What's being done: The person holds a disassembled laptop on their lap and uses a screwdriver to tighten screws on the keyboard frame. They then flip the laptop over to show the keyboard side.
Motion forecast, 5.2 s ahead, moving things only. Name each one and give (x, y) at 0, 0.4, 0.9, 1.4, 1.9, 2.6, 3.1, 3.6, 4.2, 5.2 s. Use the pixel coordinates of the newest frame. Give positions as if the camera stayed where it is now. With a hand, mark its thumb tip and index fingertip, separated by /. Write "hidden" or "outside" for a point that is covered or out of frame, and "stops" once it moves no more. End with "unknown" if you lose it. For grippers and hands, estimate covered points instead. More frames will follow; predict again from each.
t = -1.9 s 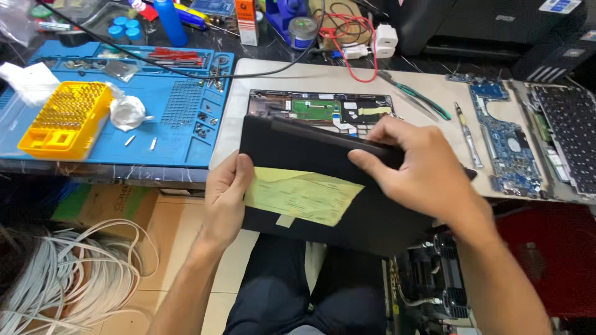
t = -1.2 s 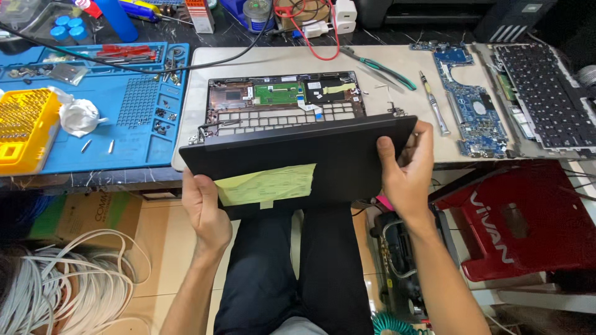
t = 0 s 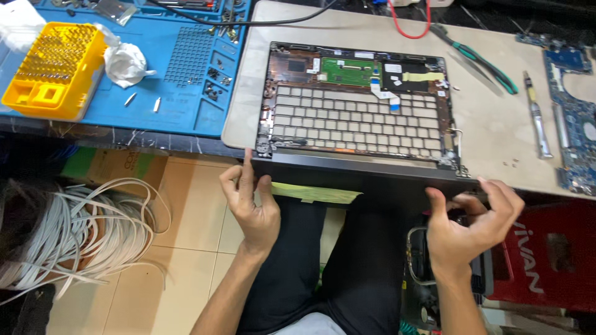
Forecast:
black laptop screen lid with yellow note: (359, 184) (356, 182) (353, 181) (351, 182) (356, 187) (361, 194) (357, 198) stops
laptop keyboard frame: (358, 104) (358, 104) (358, 104) (358, 104) (358, 104) (359, 114) (356, 119) (356, 120) (358, 119) (362, 120)
left hand: (264, 175)/(243, 154) (259, 176)/(239, 158) (263, 176)/(243, 154) (265, 177)/(246, 156) (286, 166)/(269, 128) (287, 179)/(270, 141) (285, 185)/(258, 147) (271, 187)/(239, 162) (270, 186)/(245, 159) (281, 183)/(251, 154)
right hand: (432, 190)/(480, 180) (424, 187)/(471, 185) (420, 184)/(469, 179) (431, 184)/(473, 180) (436, 196)/(481, 192) (434, 205)/(479, 205) (431, 218)/(477, 219) (432, 216)/(478, 216) (429, 207)/(466, 204) (432, 204)/(470, 199)

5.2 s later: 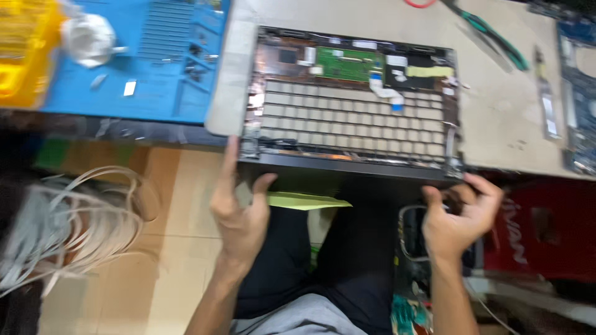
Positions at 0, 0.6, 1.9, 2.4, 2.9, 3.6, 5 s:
black laptop screen lid with yellow note: (349, 184) (341, 181) (344, 179) (347, 179) (350, 178) (347, 173) (333, 179)
left hand: (270, 173)/(234, 142) (245, 164)/(230, 147) (245, 155)/(236, 150) (243, 155)/(237, 162) (245, 150)/(236, 157) (248, 150)/(236, 156) (248, 143)/(232, 162)
right hand: (428, 185)/(467, 178) (452, 182)/(438, 199) (445, 171)/(439, 171) (451, 170)/(453, 187) (455, 171)/(455, 187) (494, 141)/(487, 159) (269, 145)/(266, 140)

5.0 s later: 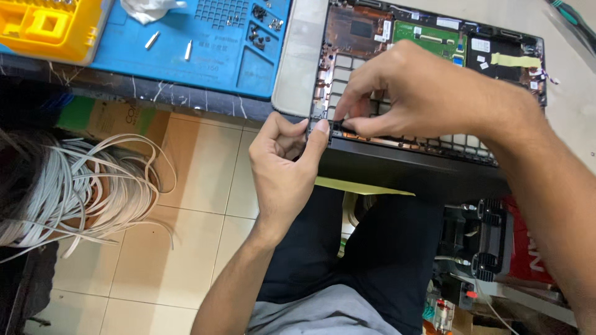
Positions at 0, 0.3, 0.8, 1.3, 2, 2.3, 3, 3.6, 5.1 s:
black laptop screen lid with yellow note: (414, 175) (412, 176) (415, 176) (432, 175) stops
left hand: (325, 124)/(304, 143) (323, 125)/(301, 144) (324, 125)/(308, 138) (416, 134)/(403, 113) (548, 156)/(539, 151) (538, 167)/(534, 153) (523, 148)/(534, 156) (518, 150)/(545, 155) (527, 139)/(540, 123)
right hand: (345, 129)/(341, 123) (345, 128)/(345, 125) (349, 136)/(343, 125) (488, 130)/(483, 120) (567, 178)/(564, 178) (568, 187)/(584, 182) (564, 195)/(542, 178) (564, 192)/(544, 177) (565, 201)/(551, 168)

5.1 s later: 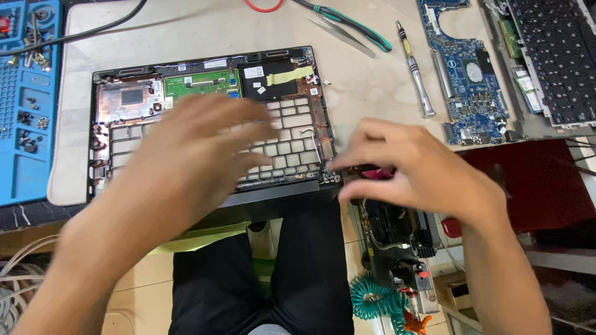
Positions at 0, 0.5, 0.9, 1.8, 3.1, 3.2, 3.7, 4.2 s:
black laptop screen lid with yellow note: (223, 210) (223, 217) (234, 211) (242, 206) (210, 212) stops
silver precision screwdriver: (414, 70) (414, 70) (414, 70) (414, 70) (416, 59) (417, 60) (436, 101) (330, 171)
tiny screw: hidden hidden hidden hidden hidden hidden (355, 104) (251, 141)
left hand: (267, 162)/(277, 141) (45, 214)/(49, 208) (101, 211)/(89, 195) (104, 208)/(97, 199) (386, 147)/(386, 129) (388, 142)/(389, 126) (352, 107)/(348, 105) (246, 142)/(256, 137)
right hand: (343, 200)/(330, 170) (333, 182)/(339, 204) (334, 165)/(347, 193) (345, 167)/(370, 187) (417, 65)/(426, 83) (421, 67)/(425, 82) (441, 116)/(446, 112) (339, 177)/(342, 171)

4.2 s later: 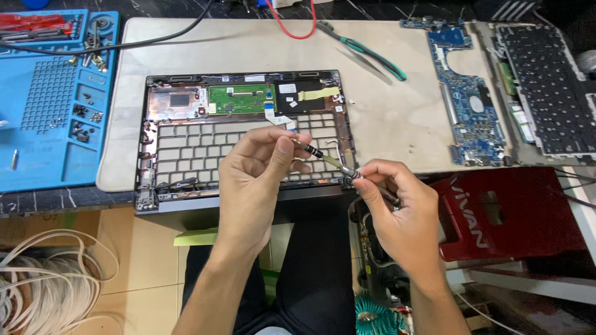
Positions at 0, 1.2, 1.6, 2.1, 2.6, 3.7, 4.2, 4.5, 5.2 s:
silver precision screwdriver: (349, 172) (363, 185) (365, 190) (367, 192) (357, 152) (400, 134) (400, 140) (397, 141) (374, 160)
tiny screw: (291, 139) (299, 154) (298, 156) (299, 159) (284, 122) (353, 178) stops
left hand: (288, 138)/(293, 136) (299, 151)/(305, 150) (296, 153)/(303, 154) (299, 156)/(301, 155) (283, 123)/(290, 121) (349, 195)/(342, 171) (349, 193)/(341, 176) stops
right hand: (358, 178)/(360, 173) (370, 190)/(379, 186) (374, 196)/(384, 191) (377, 197)/(389, 193) (370, 165)/(391, 164) (400, 134)/(405, 88) (396, 144)/(403, 103) (393, 147)/(396, 106) (360, 155)/(391, 143)

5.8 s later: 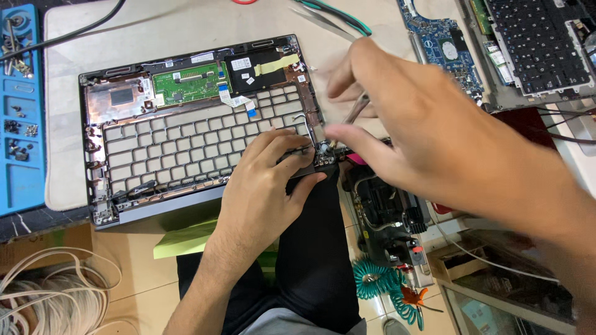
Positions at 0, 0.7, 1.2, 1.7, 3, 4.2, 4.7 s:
silver precision screwdriver: (354, 114) (353, 117) (387, 96) (472, 106) (433, 128) (413, 141) (397, 151)
tiny screw: hidden hidden hidden hidden (326, 94) (314, 119) (296, 124)
left hand: (324, 174)/(312, 157) (323, 174)/(312, 157) (325, 175)/(314, 156) (395, 109)/(379, 115) (320, 89)/(328, 96) (308, 111)/(312, 118) (289, 115)/(307, 122)
right hand: (329, 139)/(337, 96) (336, 145)/(338, 104) (369, 102)/(400, 69) (486, 102)/(516, 114) (454, 131)/(507, 147) (428, 135)/(482, 146) (420, 159)/(469, 158)

